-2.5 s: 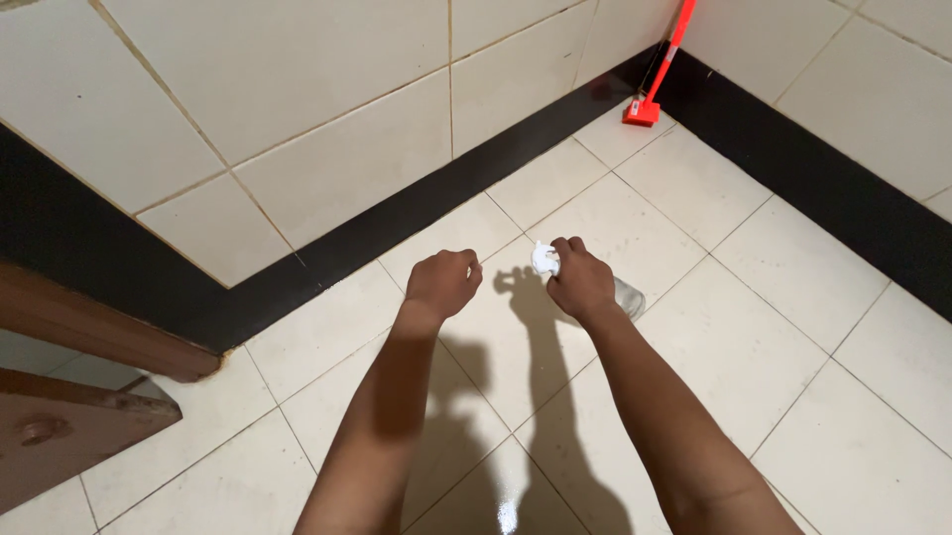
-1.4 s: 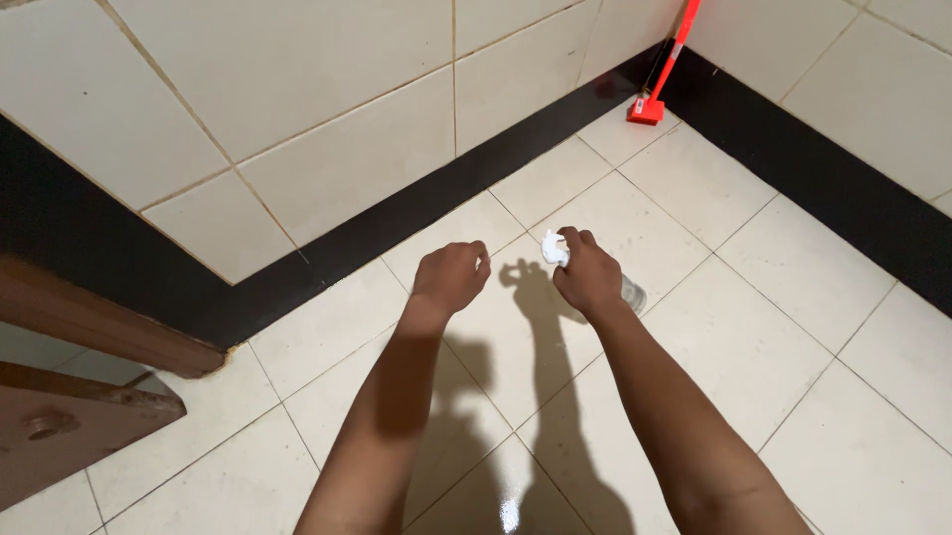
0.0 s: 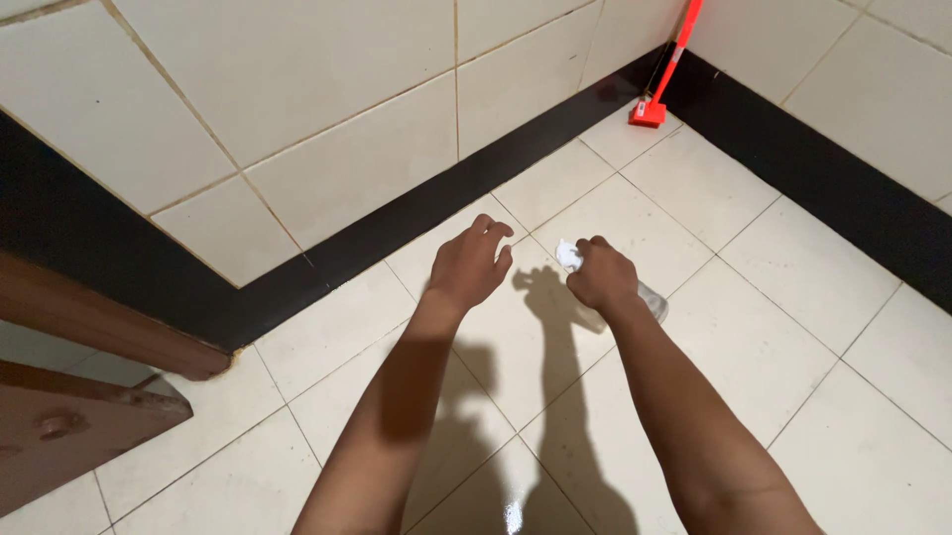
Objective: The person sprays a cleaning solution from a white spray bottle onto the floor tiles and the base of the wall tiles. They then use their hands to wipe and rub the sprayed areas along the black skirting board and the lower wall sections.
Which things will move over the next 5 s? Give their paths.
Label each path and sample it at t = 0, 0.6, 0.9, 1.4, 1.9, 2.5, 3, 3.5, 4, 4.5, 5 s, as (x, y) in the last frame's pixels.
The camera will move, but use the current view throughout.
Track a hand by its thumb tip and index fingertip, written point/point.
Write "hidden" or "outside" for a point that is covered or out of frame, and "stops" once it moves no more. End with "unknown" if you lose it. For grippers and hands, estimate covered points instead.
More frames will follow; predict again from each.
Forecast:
clear spray bottle with white trigger head: (573, 260) (563, 242) (553, 230) (543, 215) (471, 195) outside hidden hidden hidden hidden hidden
left hand: (506, 249)/(506, 237) (505, 252)/(502, 249) (499, 251)/(498, 245) (470, 248)/(467, 233) (438, 204)/(433, 175) outside unknown
right hand: (582, 272)/(579, 245) (567, 257)/(566, 232) (555, 245)/(556, 211) (548, 228)/(542, 203) (454, 204)/(457, 180) (183, 21)/outside unknown

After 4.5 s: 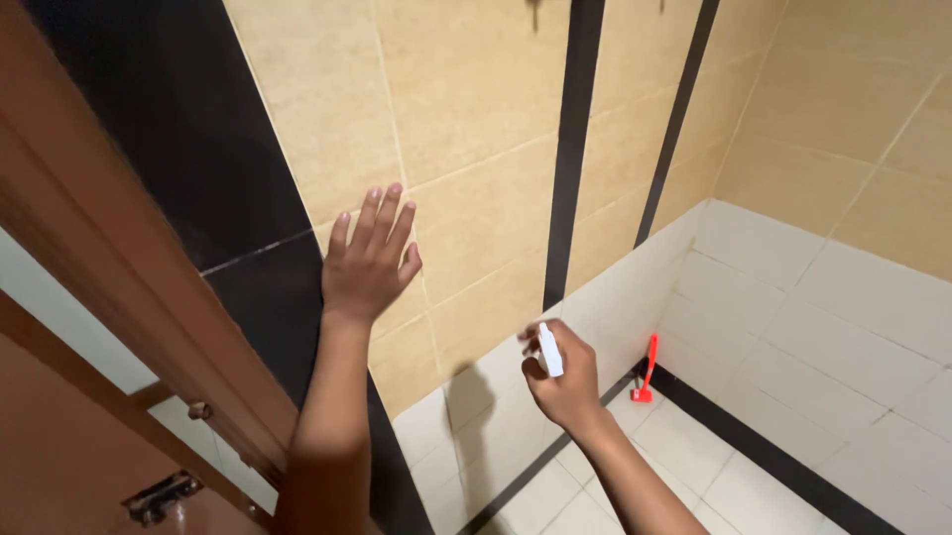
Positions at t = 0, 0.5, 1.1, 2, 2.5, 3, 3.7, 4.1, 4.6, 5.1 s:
clear spray bottle with white trigger head: (552, 354) (564, 373) (547, 420) (622, 384) (614, 399) (648, 405) (682, 337) (687, 320) (654, 335) (647, 358)
left hand: (410, 243)/(407, 203) (410, 245)/(407, 205) (409, 248)/(405, 211) (411, 247)/(408, 213) (411, 246)/(408, 212) (459, 237)/(453, 205) (520, 231)/(521, 201) (528, 234)/(523, 200) stops
right hand: (531, 358)/(528, 347) (542, 380)/(536, 345) (541, 431)/(534, 416) (598, 386)/(597, 369) (591, 401)/(593, 387) (633, 415)/(625, 374) (661, 345)/(655, 309) (657, 317)/(659, 294) (635, 343)/(630, 334) (630, 366)/(629, 358)

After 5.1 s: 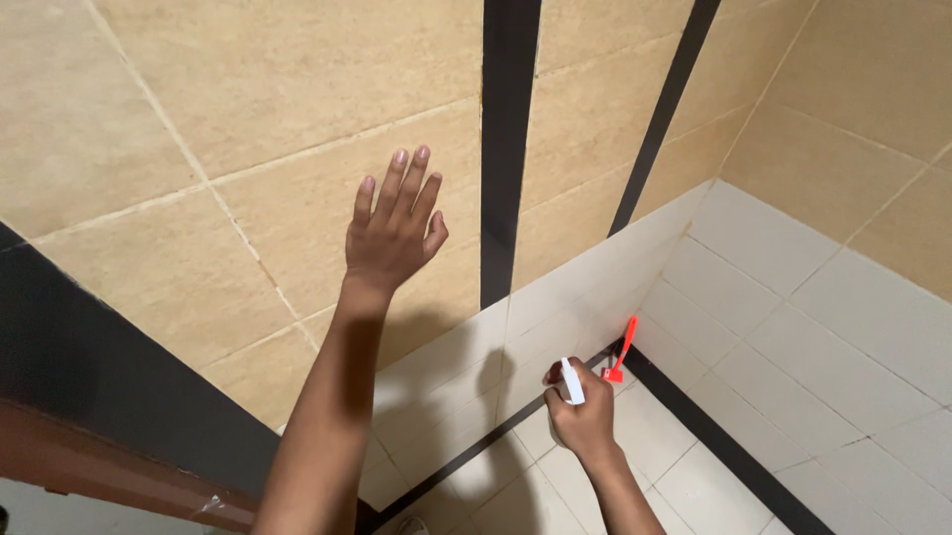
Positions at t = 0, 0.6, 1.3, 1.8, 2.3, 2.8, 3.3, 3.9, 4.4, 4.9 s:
clear spray bottle with white trigger head: (573, 383) (641, 374) (615, 382) (608, 398) (612, 398) (680, 381) (709, 369) (765, 274) (754, 212) (722, 204)
left hand: (435, 208)/(432, 172) (437, 211)/(432, 175) (504, 232)/(513, 188) (505, 212)/(512, 172) (498, 212)/(505, 172) (505, 212)/(510, 170) (512, 221)/(513, 172) (548, 200)/(541, 156) (759, 258)/(734, 165) (726, 237)/(700, 172)
right hand: (550, 390)/(551, 380) (611, 360)/(616, 333) (591, 384)/(592, 374) (590, 407)/(590, 385) (587, 396)/(586, 384) (643, 359)/(646, 350) (672, 356)/(674, 341) (739, 283)/(737, 259) (712, 227)/(718, 192) (702, 216)/(708, 169)

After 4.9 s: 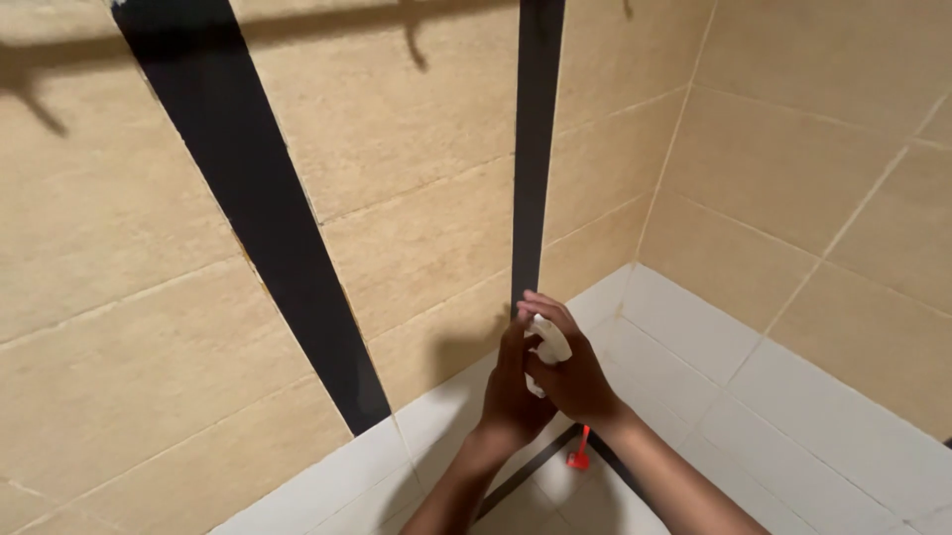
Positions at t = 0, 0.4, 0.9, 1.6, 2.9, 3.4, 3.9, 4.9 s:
clear spray bottle with white trigger head: (547, 345) (538, 337) (574, 292) (635, 345) (716, 317) (667, 363) (624, 428) (632, 473)
left hand: (561, 381)/(520, 311) (565, 354)/(544, 311) (589, 297)/(586, 266) (651, 311)/(640, 338) (739, 292)/(723, 311) (685, 345)/(672, 359) (635, 405)/(631, 428) (639, 450)/(637, 465)
right hand: (529, 358)/(525, 308) (545, 366)/(542, 306) (631, 350)/(621, 301) (674, 362)/(661, 340) (765, 357)/(753, 340) (741, 385)/(730, 370) (714, 424)/(701, 409) (694, 476)/(678, 465)

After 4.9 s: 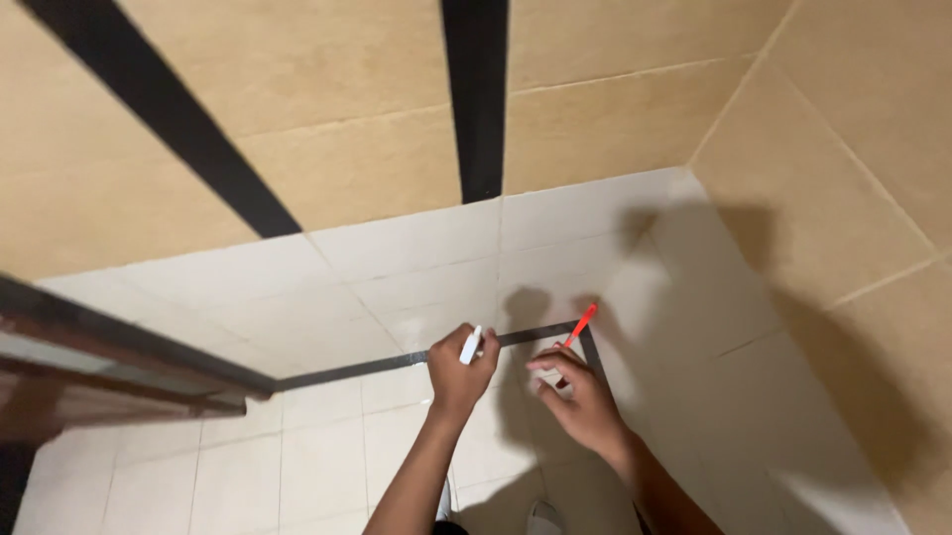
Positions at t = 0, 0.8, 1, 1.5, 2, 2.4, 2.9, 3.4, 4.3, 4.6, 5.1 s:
clear spray bottle with white trigger head: (470, 348) (567, 333) (574, 315) (535, 335) (494, 348) (518, 304) (546, 198) (529, 43) (774, 42) (802, 110) (942, 173)
left hand: (492, 331)/(484, 344) (589, 326)/(578, 327) (597, 305)/(579, 314) (554, 326)/(540, 335) (512, 337)/(501, 353) (543, 290)/(532, 300) (589, 172)/(569, 200) outside/(580, 36) (898, 5)/(833, 44) (921, 95)/(847, 124) outside
right hand: (540, 381)/(532, 363) (621, 347)/(620, 330) (619, 331)/(616, 313) (627, 360)/(626, 345) (581, 371)/(578, 357) (578, 339)/(576, 312) (628, 271)/(635, 234) (641, 222)/(654, 182) (764, 298)/(794, 250) (776, 314)/(804, 257) (841, 372)/(874, 318)

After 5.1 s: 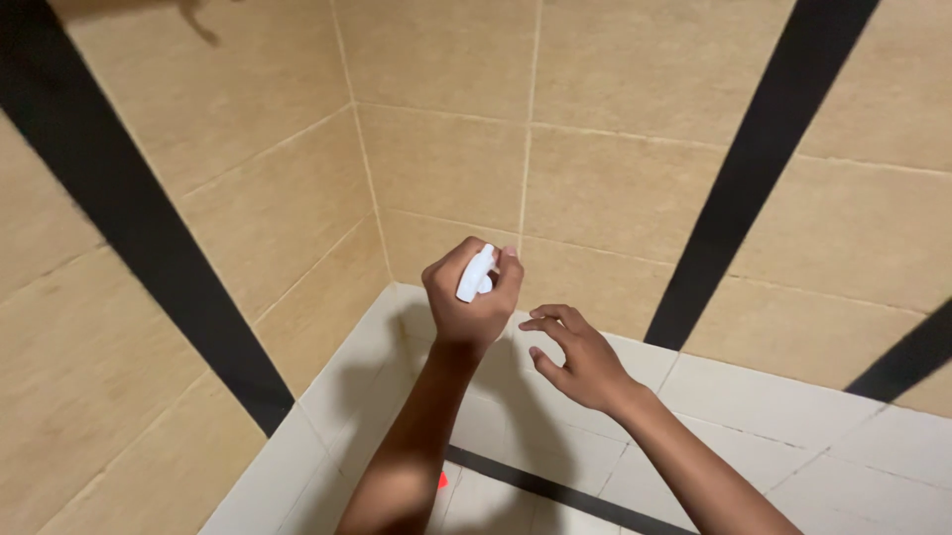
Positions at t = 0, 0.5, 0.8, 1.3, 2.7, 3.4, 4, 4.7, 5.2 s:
clear spray bottle with white trigger head: (476, 276) (559, 292) (550, 315) (442, 369) (512, 351) (555, 358) (573, 358) (619, 403) (622, 474)
left hand: (511, 247)/(496, 270) (590, 267)/(568, 294) (575, 293)/(559, 317) (462, 348)/(451, 355) (526, 336)/(514, 352) (574, 343)/(561, 358) (593, 347)/(580, 359) (639, 392)/(629, 391) (645, 460)/(635, 462)
right hand: (534, 356)/(521, 325) (608, 368)/(595, 338) (605, 382)/(595, 355) (511, 406)/(500, 387) (559, 391)/(551, 370) (599, 394)/(589, 369) (614, 398)/(610, 377) (675, 451)/(668, 428) outside/(685, 513)

